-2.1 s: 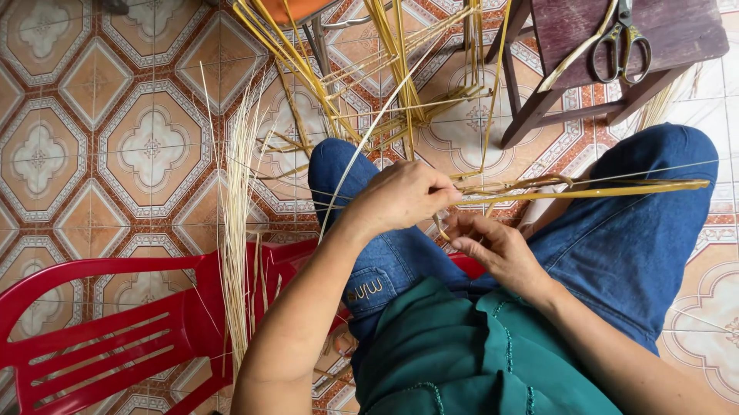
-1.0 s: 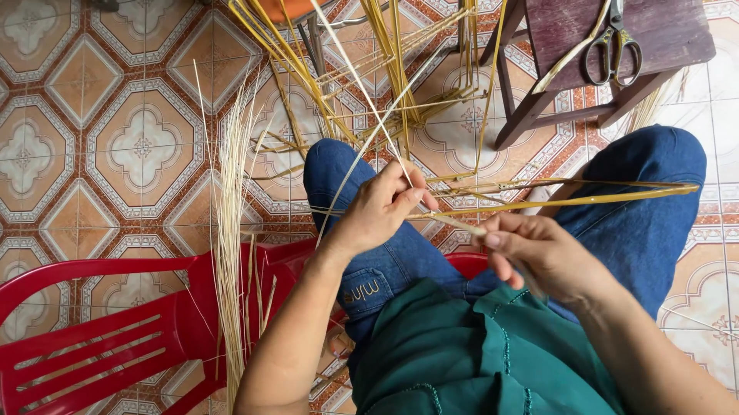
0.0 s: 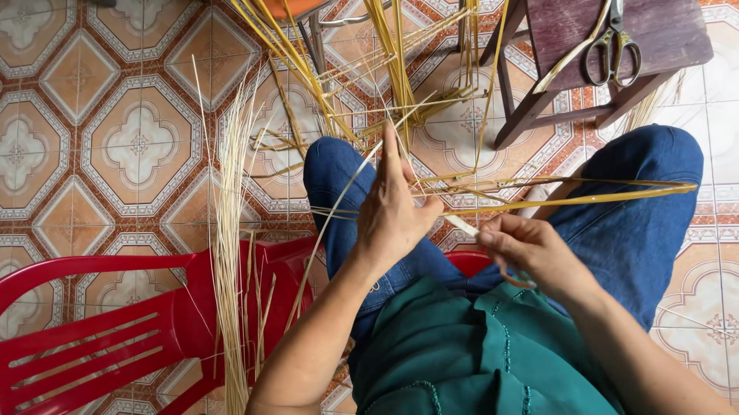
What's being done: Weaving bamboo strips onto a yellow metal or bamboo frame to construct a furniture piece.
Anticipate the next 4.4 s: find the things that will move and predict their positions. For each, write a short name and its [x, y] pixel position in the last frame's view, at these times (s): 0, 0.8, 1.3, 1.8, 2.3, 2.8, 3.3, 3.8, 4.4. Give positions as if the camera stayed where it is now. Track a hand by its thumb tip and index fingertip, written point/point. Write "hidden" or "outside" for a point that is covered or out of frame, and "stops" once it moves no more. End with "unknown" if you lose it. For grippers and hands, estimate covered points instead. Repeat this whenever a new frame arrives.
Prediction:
yellow frame being woven: [525, 199] [529, 192] [509, 204] [485, 204] [486, 192] [500, 171] stops
flat tan binding strip: [468, 228] [477, 166] [460, 167] [469, 163] [485, 134] [498, 122] stops
thin pale bamboo strip: [352, 179] [352, 179] [352, 179] [352, 179] [352, 179] [166, 391] outside outside [315, 235]
left hand: [435, 195]/[393, 130] [457, 197]/[440, 198] [456, 207]/[448, 207] [455, 204]/[436, 208] [289, 263]/[262, 246] [61, 400]/[72, 371] outside outside [344, 327]/[349, 324]
right hand: [487, 234]/[482, 241] [495, 161]/[468, 165] [471, 204]/[485, 202] [473, 199]/[473, 195] [488, 171]/[488, 174] [500, 155]/[504, 160] [502, 152]/[506, 162] stops

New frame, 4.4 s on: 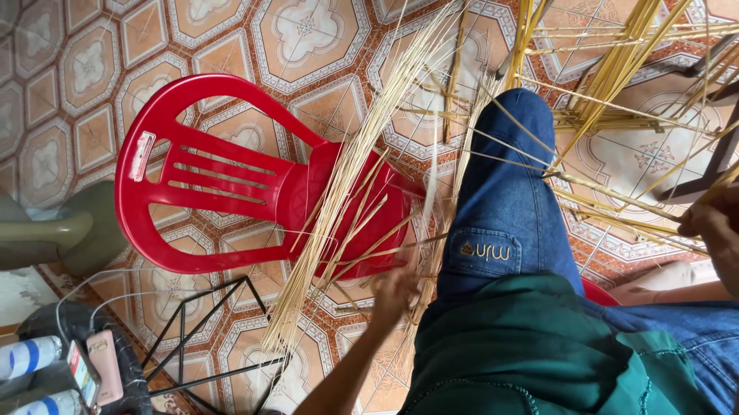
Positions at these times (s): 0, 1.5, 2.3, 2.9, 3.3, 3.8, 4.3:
yellow frame being woven: [684, 228] [673, 229] [720, 257] stops
flat tan binding strip: [725, 179] [729, 171] [703, 199] stops
thin pale bamboo strip: hidden hidden hidden [563, 278] [505, 338] [513, 208] [478, 164]
left hand: [407, 279]/[412, 280] [326, 195]/[326, 197] [469, 225]/[474, 216] [484, 219]/[526, 218] [480, 249]/[513, 235] [524, 230]/[547, 211] [470, 162]/[500, 173]
right hand: [699, 206]/[692, 227] [689, 208]/[689, 213] [717, 258]/[690, 209] [711, 309]/[664, 303] [574, 277]/[552, 277] [530, 261]/[520, 259] [578, 285]/[576, 277]

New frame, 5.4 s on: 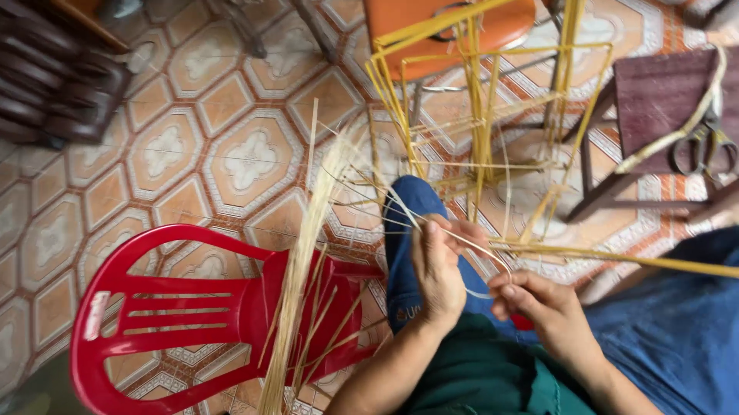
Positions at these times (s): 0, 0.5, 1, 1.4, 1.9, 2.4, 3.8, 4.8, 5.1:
yellow frame being woven: [589, 255] [596, 245] [594, 244] [597, 248] [601, 250] [591, 245] [590, 239] [590, 242] [585, 246]
flat tan binding strip: [539, 213] [539, 213] [556, 171] [576, 206] [591, 203] [555, 211] [548, 226] [549, 228] [535, 275]
thin pale bamboo strip: [456, 236] [524, 248] [603, 261] [679, 274] [681, 282] [675, 273] [687, 269] [659, 265] [652, 268]
left hand: [428, 226]/[447, 225] [520, 232]/[521, 224] [539, 219]/[539, 217] [592, 231]/[602, 225] [529, 226]/[535, 186] [508, 243]/[514, 234] [516, 239]/[520, 234] [537, 227]/[533, 221] [529, 238]/[521, 243]
right hand: [507, 292]/[493, 287] outside outside [550, 235]/[546, 221] [523, 243]/[526, 233] [548, 219]/[555, 218] [573, 229]/[577, 225] [587, 262]/[566, 257] [543, 276]/[549, 254]

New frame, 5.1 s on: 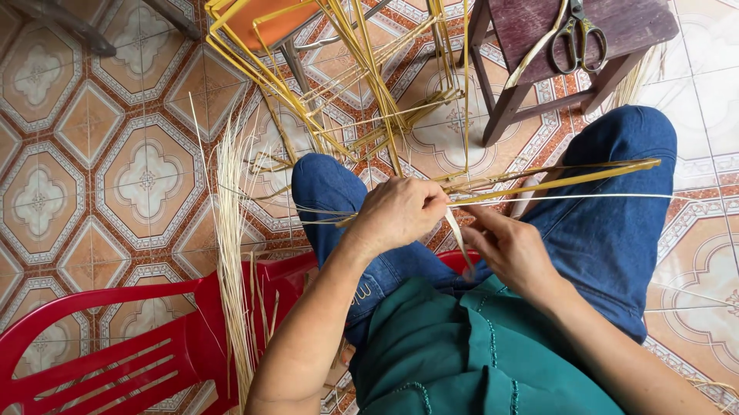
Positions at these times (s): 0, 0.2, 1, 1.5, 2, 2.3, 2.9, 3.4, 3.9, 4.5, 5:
flat tan binding strip: [458, 236] [459, 235] [465, 220] [473, 164] [460, 197] [456, 206] [472, 159] [464, 213] [485, 186] [469, 191] [474, 167]
thin pale bamboo strip: [560, 197] [560, 194] [591, 144] [430, 106] [462, 102] [490, 72] [439, 101] [401, 122] [437, 112] [385, 115] [460, 87]
left hand: [443, 201]/[438, 206] [436, 191]/[442, 203] [462, 184]/[458, 183] [457, 188]/[438, 184] [459, 193]/[439, 187] [457, 193]/[443, 186] [463, 191]/[440, 183] [462, 192]/[455, 209] [440, 194]/[449, 174] [455, 201]/[446, 204] [463, 196]/[456, 194]
right hand: [469, 231]/[470, 206] [464, 231]/[456, 229] [480, 226]/[470, 235] [500, 180]/[466, 175] [458, 228]/[461, 185] [462, 219]/[468, 219] [520, 199]/[496, 200] [466, 230]/[472, 212] [493, 212]/[496, 199] [469, 183]/[464, 177] [497, 152]/[504, 136]

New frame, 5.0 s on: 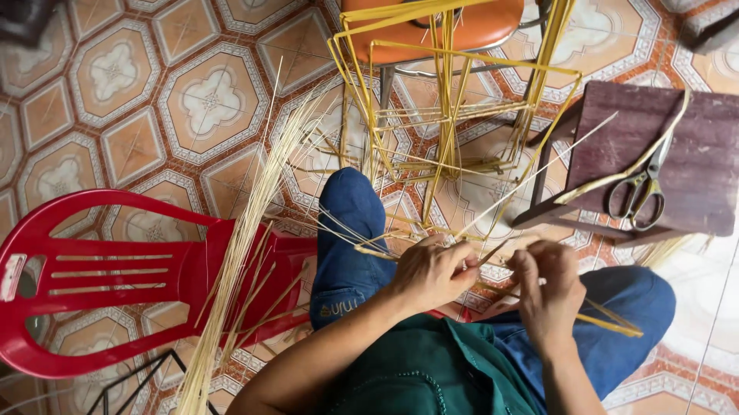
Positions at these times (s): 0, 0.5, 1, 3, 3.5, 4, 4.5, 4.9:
yellow frame being woven: [497, 282] [496, 276] [490, 276] [486, 272] stops
flat tan binding strip: [497, 250] [491, 239] [484, 245] [492, 230] stops
thin pale bamboo strip: [525, 179] [509, 163] [455, 179] [491, 192] stops
thin pale bamboo strip: hidden hidden hidden hidden hidden [428, 325] [463, 198] [447, 271]
left hand: [474, 269]/[469, 263] [472, 268]/[466, 263] [431, 274]/[431, 269] [78, 28]/[93, 29] [507, 361]/[492, 334] [423, 212]/[447, 216] [470, 249]/[485, 262] [473, 218]/[473, 235]
right hand: [524, 253]/[537, 242] [474, 288]/[474, 279] [472, 280]/[476, 273] [475, 245]/[485, 225] [714, 361]/[685, 344] [608, 290]/[590, 275] [464, 187]/[436, 190] [514, 236]/[507, 215]

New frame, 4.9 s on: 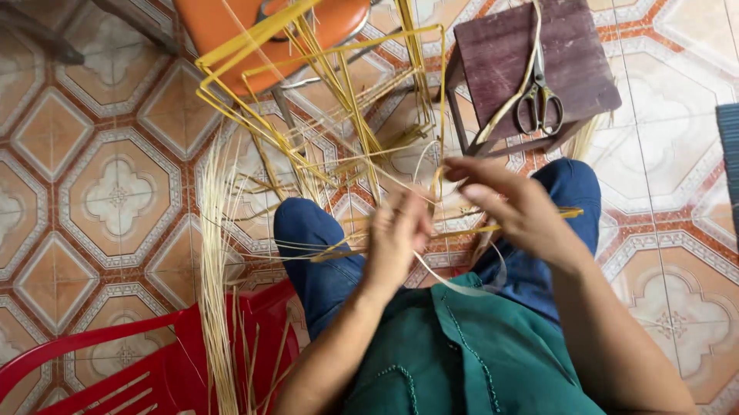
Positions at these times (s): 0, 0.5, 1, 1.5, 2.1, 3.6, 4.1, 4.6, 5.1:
flat tan binding strip: [438, 184] [438, 184] [438, 184] [443, 230] [451, 238] [449, 214] [449, 239] [449, 267] [453, 247]
thin pale bamboo strip: [421, 263] [495, 186] [527, 204] [560, 224] [538, 211] [553, 206] [534, 207] stops
left hand: [417, 202]/[427, 217] [424, 203]/[419, 175] [433, 234]/[426, 226] [431, 238]/[433, 233] [435, 230]/[426, 221] [440, 242]/[440, 223] [438, 237]/[432, 232] [436, 238]/[440, 219] [441, 242]/[447, 226]
right hand: [459, 204]/[444, 185] [621, 187]/[606, 189] unknown

